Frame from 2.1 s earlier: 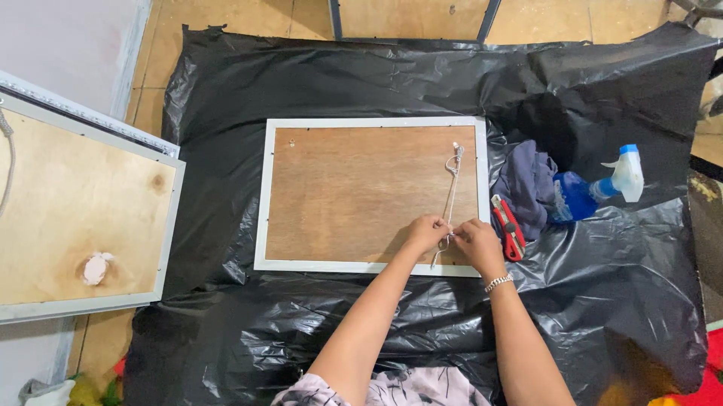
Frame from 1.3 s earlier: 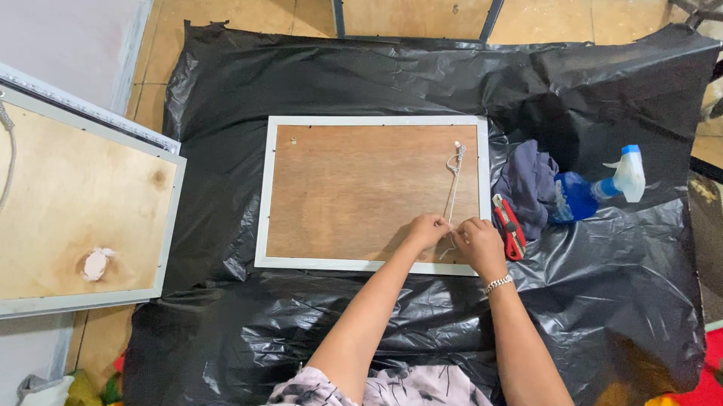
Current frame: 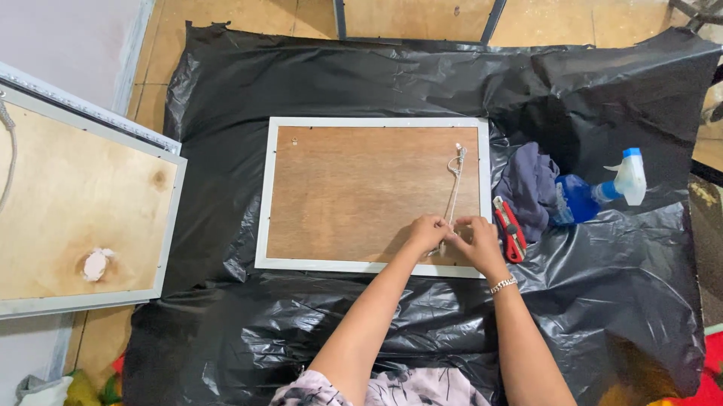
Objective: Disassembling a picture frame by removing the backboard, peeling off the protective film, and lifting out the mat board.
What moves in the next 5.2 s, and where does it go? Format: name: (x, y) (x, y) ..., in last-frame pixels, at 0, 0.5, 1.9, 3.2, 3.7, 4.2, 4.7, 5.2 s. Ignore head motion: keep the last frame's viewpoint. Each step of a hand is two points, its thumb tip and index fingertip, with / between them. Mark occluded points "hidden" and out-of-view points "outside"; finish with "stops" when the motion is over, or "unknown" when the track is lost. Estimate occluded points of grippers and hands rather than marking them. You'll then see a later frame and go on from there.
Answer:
white hanging string: (453, 203) (452, 202) (456, 201) (458, 205) (473, 192) (455, 193) (411, 173) (410, 173)
left hand: (448, 231)/(448, 231) (448, 228)/(447, 230) (455, 231)/(450, 224) (421, 196)/(428, 198) (441, 227)/(446, 223) (434, 210)/(434, 208) (403, 211)/(392, 185) (405, 218)/(396, 190)
right hand: (450, 238)/(458, 226) (476, 225)/(467, 231) (455, 234)/(457, 232) (452, 233)/(454, 231) (477, 216)/(478, 212) (482, 222)/(477, 218) (467, 216)/(463, 216) (461, 168)/(464, 164)

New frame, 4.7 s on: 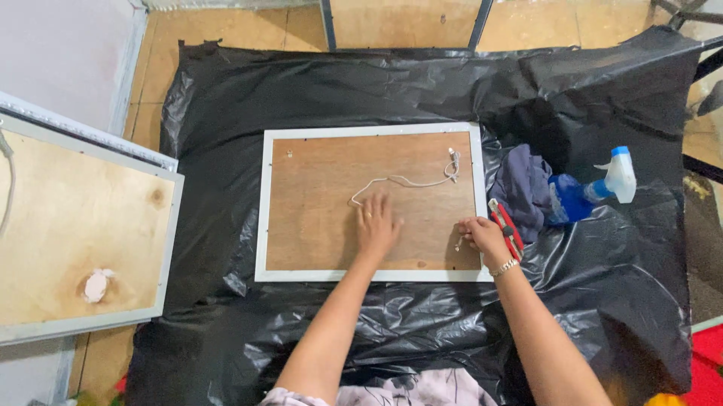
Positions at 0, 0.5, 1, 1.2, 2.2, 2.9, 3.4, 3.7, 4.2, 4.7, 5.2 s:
white hanging string: (407, 183) (406, 182) (407, 181) (413, 193) (415, 209) (415, 209) (415, 209) (418, 209) (422, 202) (428, 205) (435, 201)
left hand: (401, 220)/(389, 195) (403, 227)/(393, 200) (401, 227)/(391, 200) (401, 226)/(391, 200) (274, 220)/(268, 215) (298, 234)/(293, 219) (364, 221)/(365, 211) (401, 236)/(400, 229) (403, 234)/(405, 210) (413, 202)/(412, 195) (433, 174)/(449, 156)
right hand: (464, 222)/(461, 222) (456, 175)/(459, 171) (456, 170)/(458, 169) (459, 176)/(456, 179) (478, 213)/(487, 208) (492, 235)/(496, 222) (468, 183)/(471, 181) (453, 162)/(457, 161) (443, 155)/(454, 157) (449, 168)/(453, 161) (457, 161)/(455, 159)

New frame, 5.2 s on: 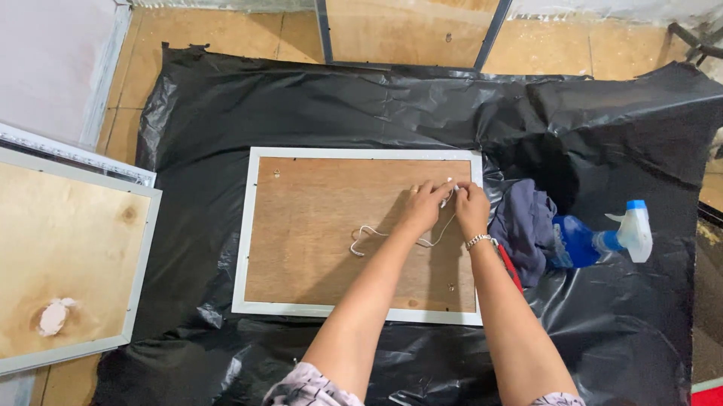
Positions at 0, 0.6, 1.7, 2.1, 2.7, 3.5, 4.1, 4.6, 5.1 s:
left hand: (435, 203)/(452, 186) (434, 209)/(447, 191) (453, 188)/(450, 188) (446, 199)/(440, 190) (436, 196)/(436, 193) (436, 201)/(439, 193) stops
right hand: (461, 189)/(458, 186) (455, 191)/(460, 193) (448, 206)/(451, 199) (455, 207)/(446, 204) (452, 189)/(455, 190) (458, 192)/(457, 191) (456, 190)/(459, 192) (453, 190)/(453, 190) (457, 196)/(461, 199)

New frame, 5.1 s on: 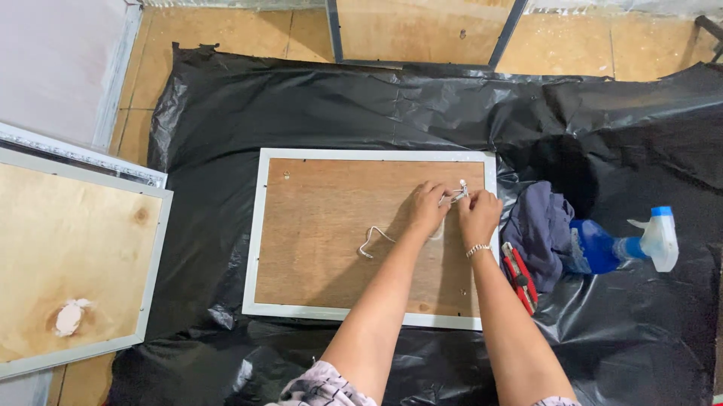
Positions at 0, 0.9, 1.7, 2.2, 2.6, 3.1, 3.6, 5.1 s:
white hanging string: (441, 231) (451, 199) (458, 197) stops
right hand: (467, 198)/(470, 201) (463, 196)/(461, 199) (526, 186)/(496, 208) (461, 191)/(467, 196) (472, 192)/(475, 197) (504, 184)/(496, 199) (466, 193)/(471, 194) (528, 179)/(512, 196)

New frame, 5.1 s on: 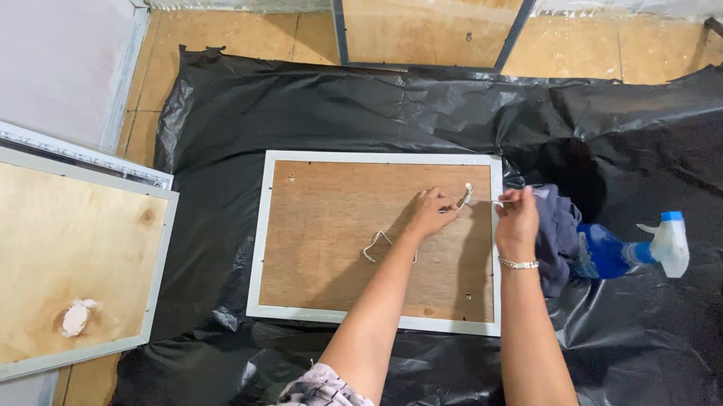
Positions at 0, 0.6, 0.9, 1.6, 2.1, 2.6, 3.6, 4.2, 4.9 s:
right hand: (535, 182)/(518, 199) (464, 197)/(470, 199) (477, 198)/(479, 203) (530, 184)/(516, 189) (465, 199)/(470, 201) (473, 192)/(469, 193) (466, 200)/(470, 202) (482, 190)/(474, 187) (501, 202)/(503, 197)

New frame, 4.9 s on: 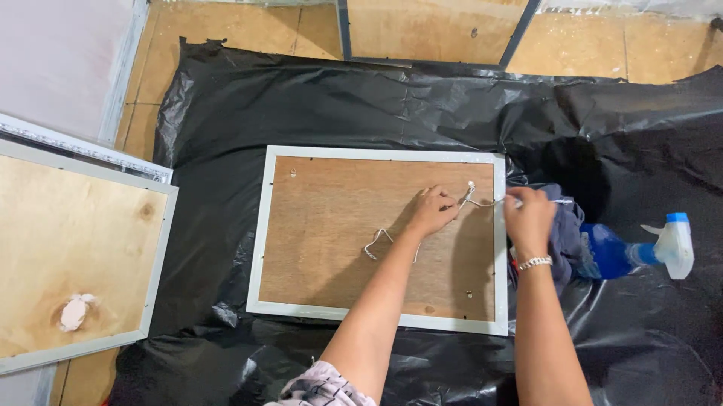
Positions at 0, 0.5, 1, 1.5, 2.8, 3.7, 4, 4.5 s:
white hanging string: (465, 200) (466, 201) (467, 201) (466, 201) (464, 203) (471, 204) (465, 231) (436, 252)
left hand: (460, 209)/(456, 213) (459, 209)/(455, 211) (461, 209)/(457, 212) (460, 211)/(456, 213) (459, 211)/(456, 210) (464, 210)/(466, 211) (455, 252)/(460, 253) (470, 274)/(475, 275)
right hand: (507, 199)/(509, 194) (476, 196)/(478, 198) (507, 193)/(493, 193) (517, 212)/(524, 215) (473, 192)/(480, 196) (504, 202)/(508, 207) (476, 230)/(468, 207) (448, 251)/(442, 216)

